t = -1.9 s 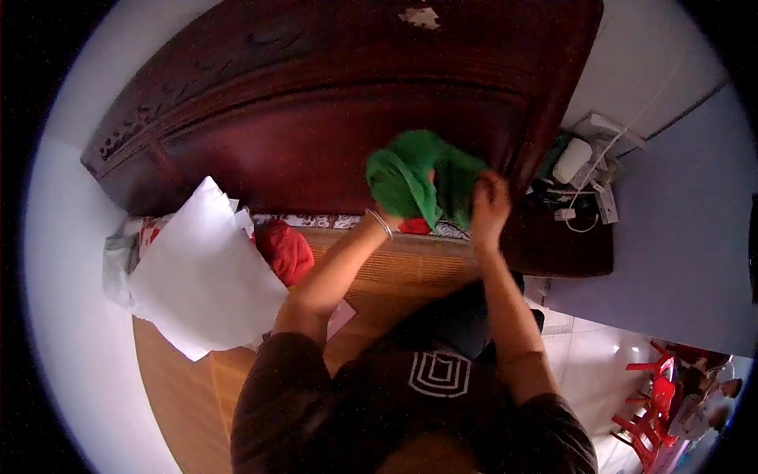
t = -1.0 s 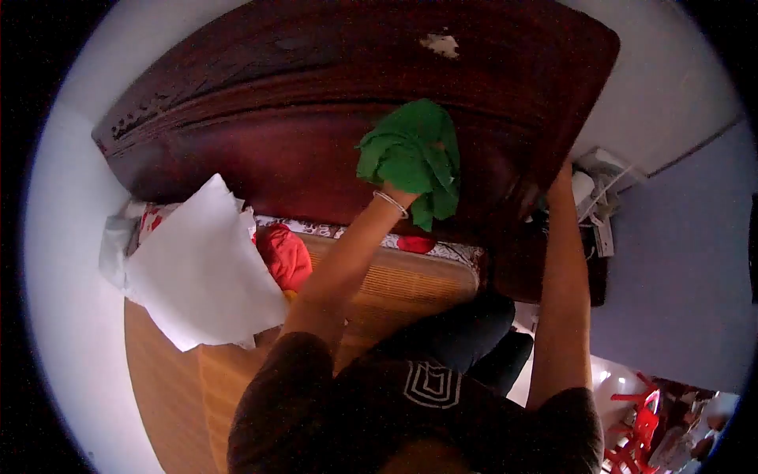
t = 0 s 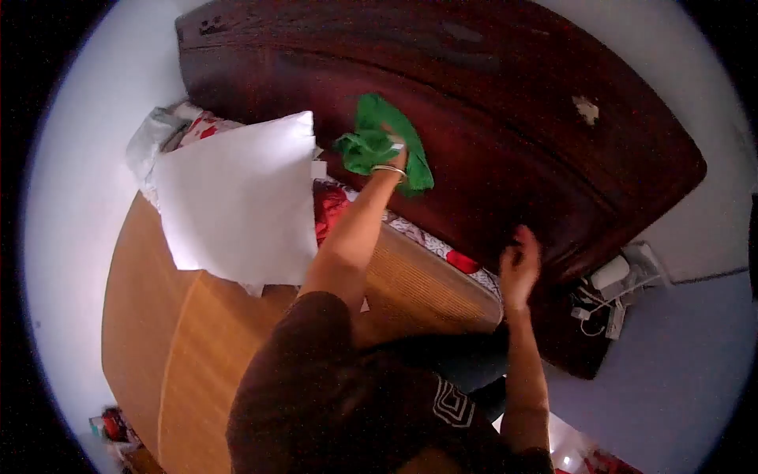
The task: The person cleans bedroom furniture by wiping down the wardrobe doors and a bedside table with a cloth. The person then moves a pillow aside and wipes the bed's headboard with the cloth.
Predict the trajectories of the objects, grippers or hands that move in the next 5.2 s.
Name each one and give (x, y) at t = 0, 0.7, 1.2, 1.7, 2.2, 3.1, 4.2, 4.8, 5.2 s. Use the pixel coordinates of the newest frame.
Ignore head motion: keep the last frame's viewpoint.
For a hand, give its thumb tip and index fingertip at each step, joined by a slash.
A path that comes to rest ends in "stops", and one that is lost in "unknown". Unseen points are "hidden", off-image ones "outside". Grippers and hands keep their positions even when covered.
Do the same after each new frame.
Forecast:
green cloth: (383, 140) (375, 105) (312, 77) (300, 68) (310, 81) (480, 148) (508, 280) (567, 227) (573, 218)
left hand: (397, 131)/(389, 122) (366, 81)/(370, 80) (288, 56)/(296, 58) (283, 50)/(282, 53) (306, 61)/(300, 57) (497, 139)/(488, 137) (501, 230)/(537, 249) (579, 181)/(576, 171) (565, 175)/(587, 177)
right hand: (513, 248)/(523, 228) (416, 119)/(408, 93) (323, 84)/(308, 64) (313, 79)/(301, 60) (332, 94)/(319, 79) (557, 190)/(552, 153) (546, 266)/(519, 253) (609, 217)/(614, 217) (614, 217)/(621, 209)

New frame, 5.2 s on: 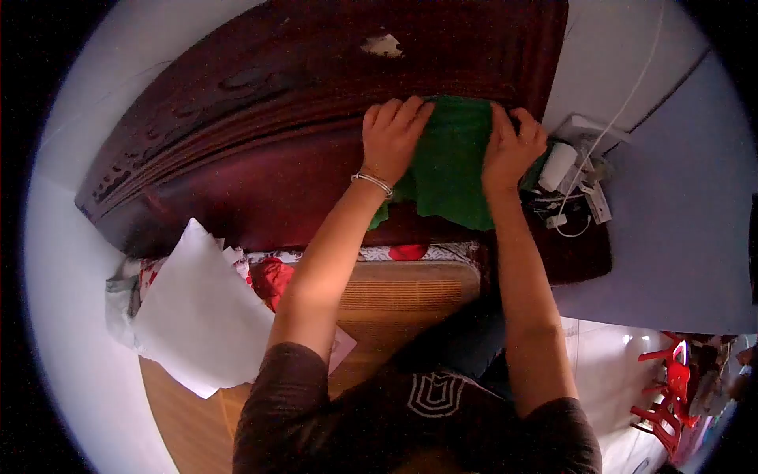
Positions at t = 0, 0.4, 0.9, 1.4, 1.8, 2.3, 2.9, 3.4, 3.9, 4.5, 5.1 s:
green cloth: (450, 158) (398, 164) (451, 179) (476, 179) (422, 160) (323, 171) (249, 189) (238, 210) (433, 153) (457, 152) (424, 142)
left hand: (411, 123)/(432, 106) (365, 131)/(381, 109) (442, 137)/(447, 109) (468, 137)/(478, 110) (388, 134)/(398, 106) (293, 147)/(299, 124) (228, 166)/(222, 152) (206, 175)/(196, 163) (408, 122)/(416, 94) (432, 121)/(440, 98) (393, 121)/(400, 99)
right hand: (500, 121)/(498, 108) (431, 131)/(419, 105) (463, 140)/(468, 104) (496, 135)/(507, 106) (461, 130)/(467, 101) (355, 146)/(344, 111) (262, 163)/(244, 138) (220, 172)/(207, 152) (480, 112)/(469, 78) (486, 127)/(490, 95) (461, 126)/(457, 92)

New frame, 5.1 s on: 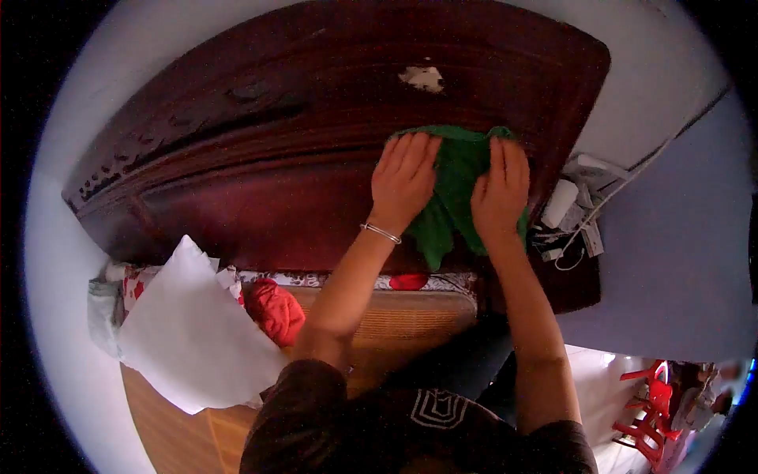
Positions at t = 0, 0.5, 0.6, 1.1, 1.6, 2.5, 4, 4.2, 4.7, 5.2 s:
green cloth: (455, 187) (350, 185) (312, 187) (226, 222) (323, 188) (465, 180) (244, 205) (355, 194) (543, 211) (528, 217)
left hand: (424, 160)/(436, 139) (317, 159)/(318, 144) (283, 166)/(283, 147) (192, 183)/(185, 165) (370, 145)/(351, 115) (490, 149)/(500, 127) (278, 148)/(265, 132) (421, 144)/(415, 118) (539, 160)/(548, 136) (527, 169)/(538, 148)
right hand: (491, 173)/(495, 139) (380, 166)/(375, 133) (338, 169)/(325, 136) (207, 178)/(200, 164) (432, 144)/(418, 117) (525, 152)/(536, 129) (291, 148)/(290, 142) (442, 139)/(440, 127) (576, 145)/(573, 133) (549, 156)/(550, 137)

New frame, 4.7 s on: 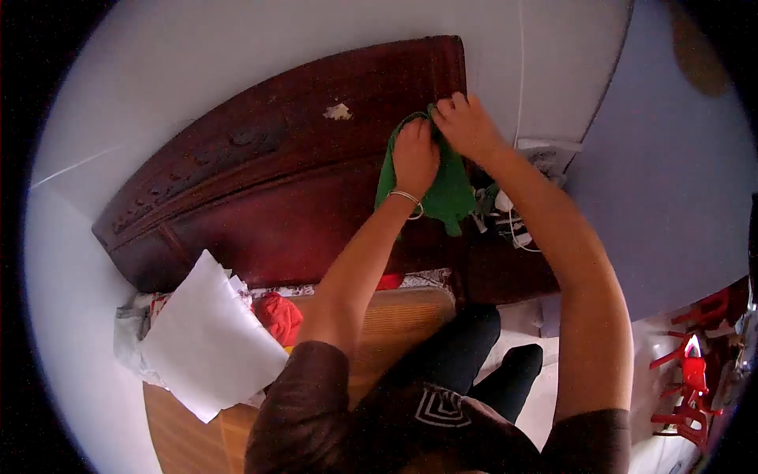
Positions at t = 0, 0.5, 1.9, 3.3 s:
green cloth: (441, 178) (436, 188) (392, 175) (416, 178)
left hand: (430, 142)/(427, 122) (425, 152)/(424, 133) (412, 136)/(431, 123) (419, 140)/(427, 118)
right hand: (447, 119)/(442, 112) (439, 137)/(437, 123) (403, 161)/(412, 138) (427, 178)/(441, 152)

